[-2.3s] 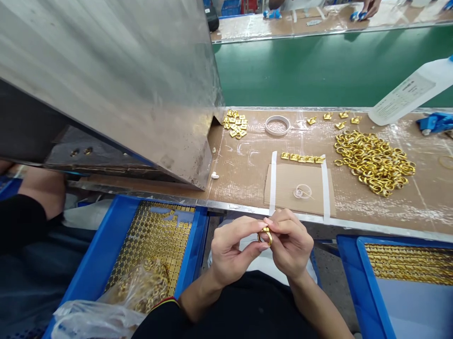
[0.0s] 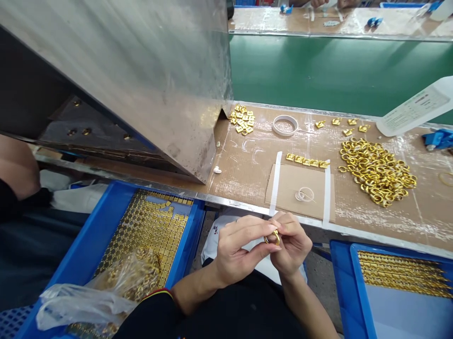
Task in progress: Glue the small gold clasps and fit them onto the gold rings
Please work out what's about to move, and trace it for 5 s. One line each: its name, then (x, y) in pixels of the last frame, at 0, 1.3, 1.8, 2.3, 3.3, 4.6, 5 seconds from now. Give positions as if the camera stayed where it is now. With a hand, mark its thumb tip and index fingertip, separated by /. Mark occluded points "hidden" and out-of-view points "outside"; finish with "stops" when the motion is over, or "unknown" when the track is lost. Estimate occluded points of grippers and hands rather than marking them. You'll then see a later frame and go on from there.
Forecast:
left hand: (282, 249)/(282, 231) (279, 242)/(279, 225) stops

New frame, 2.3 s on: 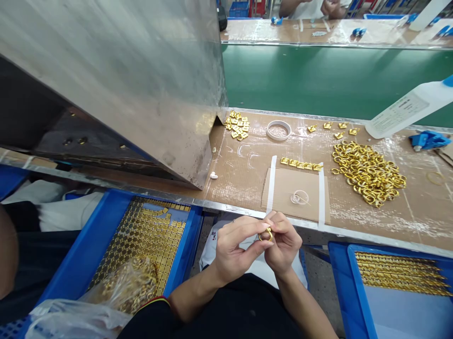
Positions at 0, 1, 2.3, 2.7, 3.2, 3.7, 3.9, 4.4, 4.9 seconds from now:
gold ring with square clasp: (266, 234) (267, 234) (269, 235) (269, 233) (268, 233) (268, 232) (268, 231) (263, 238) (256, 227)
left hand: (273, 245)/(273, 227) (275, 245)/(275, 229) (276, 246)/(277, 230) (275, 244)/(276, 230) (274, 242)/(276, 229) (272, 241)/(274, 228) (273, 239)/(274, 227) (270, 250)/(267, 229) (251, 225)/(262, 224)
right hand: (266, 229)/(265, 235) (266, 231)/(266, 236) (268, 232)/(268, 237) (268, 232)/(268, 236) (266, 231)/(268, 237) (266, 230)/(267, 236) (266, 227)/(266, 229) (263, 231)/(261, 224) (258, 232)/(259, 227)

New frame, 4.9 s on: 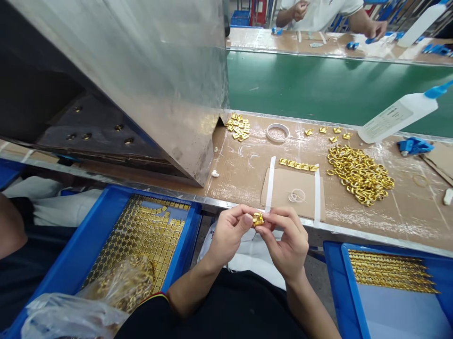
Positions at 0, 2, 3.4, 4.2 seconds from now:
gold ring with square clasp: hidden hidden (285, 233) (288, 211)
left hand: (254, 216)/(263, 218) (168, 209)/(164, 205) (292, 240)/(291, 232) (294, 216)/(288, 211)
right hand: (259, 224)/(260, 218) (239, 246)/(243, 244) (293, 222)/(286, 233) (303, 190)/(296, 192)

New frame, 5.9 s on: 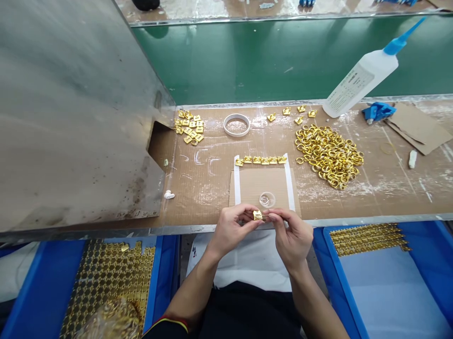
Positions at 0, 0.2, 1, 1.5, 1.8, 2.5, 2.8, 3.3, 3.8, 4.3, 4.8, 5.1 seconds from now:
thin glue applicator stick: (265, 216) (264, 215) (264, 215) (264, 215) (264, 216) (264, 217) (263, 217) (263, 217) (274, 200) (268, 198) (274, 199) (277, 206)
right hand: (272, 212)/(266, 213) (268, 213)/(264, 214) (268, 214)/(265, 215) (266, 215)/(264, 216) (266, 217)/(263, 218) (268, 217)/(264, 218) (267, 217)/(264, 219) (268, 217)/(264, 218) (280, 198)/(275, 200) (270, 195)/(264, 197) (283, 195)/(276, 200) (285, 203)/(280, 204)

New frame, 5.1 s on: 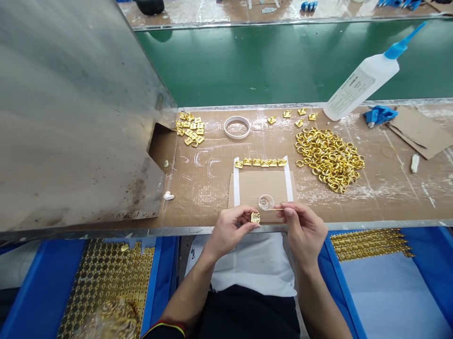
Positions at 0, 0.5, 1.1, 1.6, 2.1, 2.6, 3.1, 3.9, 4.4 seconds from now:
thin glue applicator stick: (276, 209) (265, 218) (263, 218) (263, 219) (264, 219) (264, 220) (265, 220) (268, 203) (269, 203)
right hand: (284, 206)/(279, 207) (271, 216)/(265, 218) (269, 218)/(263, 219) (268, 218)/(261, 219) (270, 219)/(264, 220) (270, 219)/(265, 221) (270, 218)/(265, 220) (274, 202)/(267, 204) (273, 200)/(267, 205)

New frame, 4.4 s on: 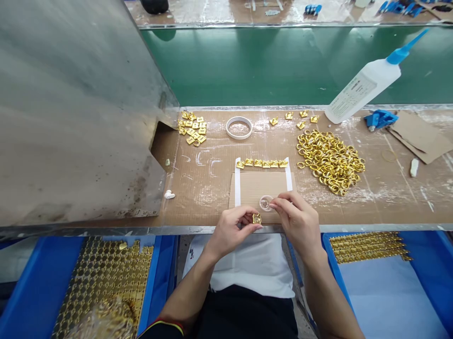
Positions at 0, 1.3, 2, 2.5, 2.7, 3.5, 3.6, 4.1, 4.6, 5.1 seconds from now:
thin glue applicator stick: (270, 203) (264, 218) (264, 219) (265, 219) (264, 219) (264, 220) (264, 219) (264, 220) (268, 202) (272, 204)
right hand: (274, 200)/(268, 205) (271, 217)/(263, 218) (271, 218)/(263, 218) (271, 219)/(263, 219) (271, 218)/(262, 219) (270, 220)/(261, 221) (270, 219)/(261, 220) (274, 218)/(266, 219) (273, 201)/(266, 204) (283, 202)/(276, 207)

